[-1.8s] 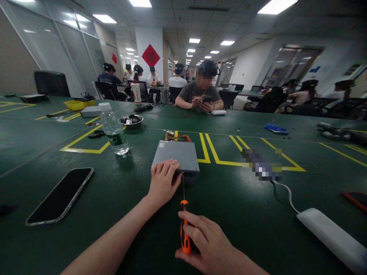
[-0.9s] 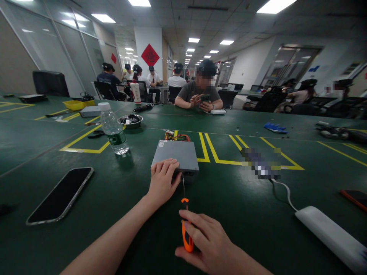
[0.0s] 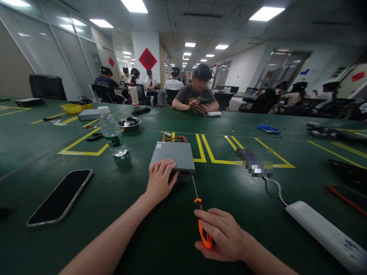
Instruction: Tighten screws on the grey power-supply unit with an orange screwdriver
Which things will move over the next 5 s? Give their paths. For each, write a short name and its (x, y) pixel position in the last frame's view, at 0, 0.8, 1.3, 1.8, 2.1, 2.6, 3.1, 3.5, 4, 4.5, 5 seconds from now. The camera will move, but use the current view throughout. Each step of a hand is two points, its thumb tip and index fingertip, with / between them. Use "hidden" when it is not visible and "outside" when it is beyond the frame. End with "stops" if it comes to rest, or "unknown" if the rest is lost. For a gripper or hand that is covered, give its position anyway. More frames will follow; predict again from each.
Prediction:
orange and black screwdriver: (200, 210) (197, 209) (196, 209) (198, 208) (196, 208) stops
right hand: (201, 245)/(199, 227) (195, 244)/(193, 225) (196, 243)/(194, 225) (198, 240)/(197, 223) (195, 248)/(193, 224) (194, 246)/(195, 225) (191, 246)/(192, 227) (192, 238)/(191, 231) (189, 242)/(188, 230) (190, 241)/(191, 232) (190, 244)/(190, 230)

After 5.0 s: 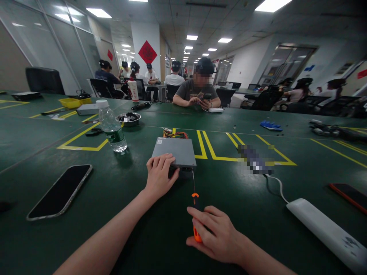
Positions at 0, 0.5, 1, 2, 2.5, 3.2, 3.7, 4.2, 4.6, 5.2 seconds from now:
right hand: (191, 240)/(191, 226) (192, 241)/(192, 224) (193, 239)/(192, 222) (197, 239)/(191, 224) (196, 239)/(190, 225) (196, 241)/(191, 222) (195, 240)/(192, 221) (193, 243)/(191, 221) (194, 239)/(190, 222) (198, 240)/(197, 221)

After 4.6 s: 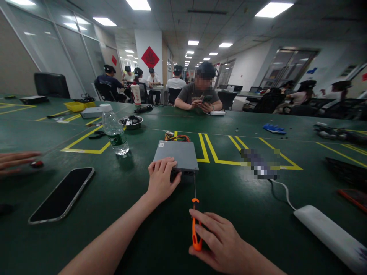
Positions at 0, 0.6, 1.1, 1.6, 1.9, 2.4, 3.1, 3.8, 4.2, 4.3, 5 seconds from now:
orange and black screwdriver: (196, 210) (202, 210) (191, 212) (191, 209) (188, 209) (188, 210) (186, 210) (186, 207) (183, 208) stops
right hand: (196, 248)/(193, 229) (201, 248)/(200, 228) (195, 250)/(193, 233) (193, 244)/(191, 229) (189, 242)/(187, 231) (191, 248)/(185, 231) (187, 246)/(186, 236) (185, 250)/(178, 227) (183, 251)/(175, 228) (182, 251)/(175, 229) (179, 248)/(177, 234)

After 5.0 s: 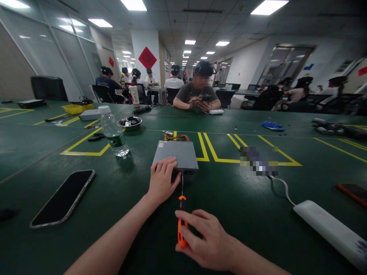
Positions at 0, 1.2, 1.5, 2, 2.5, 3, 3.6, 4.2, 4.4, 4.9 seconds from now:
right hand: (181, 246)/(179, 233) (181, 248)/(178, 230) (180, 247)/(177, 231) (182, 249)/(179, 231) (183, 248)/(180, 229) (183, 247)/(181, 230) (181, 249)/(176, 228) (183, 248)/(179, 229) (183, 250)/(181, 228) (182, 246)/(178, 225)

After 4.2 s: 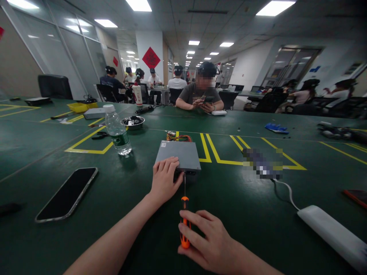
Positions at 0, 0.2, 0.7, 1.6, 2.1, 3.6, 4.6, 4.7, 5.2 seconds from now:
orange and black screwdriver: (185, 209) (186, 209) (185, 209) (186, 209) (186, 209) (187, 209) (202, 215) (207, 211) (209, 208)
right hand: (184, 248)/(180, 229) (184, 251)/(183, 228) (184, 246)/(180, 225) (185, 248)/(180, 225) (184, 249)/(179, 223) (188, 251)/(182, 227) (205, 256)/(200, 229) (211, 247)/(205, 226) (214, 243)/(207, 223)

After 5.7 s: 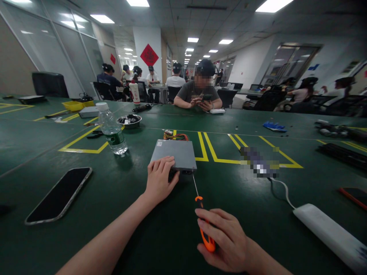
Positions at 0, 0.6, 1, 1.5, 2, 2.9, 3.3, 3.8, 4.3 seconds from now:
right hand: (205, 244)/(199, 226) (204, 244)/(198, 225) (205, 245)/(198, 226) (203, 246)/(193, 227) (199, 255)/(195, 230) (196, 251)/(192, 230) (196, 251)/(194, 232) (197, 251)/(195, 232) (199, 243)/(197, 232)

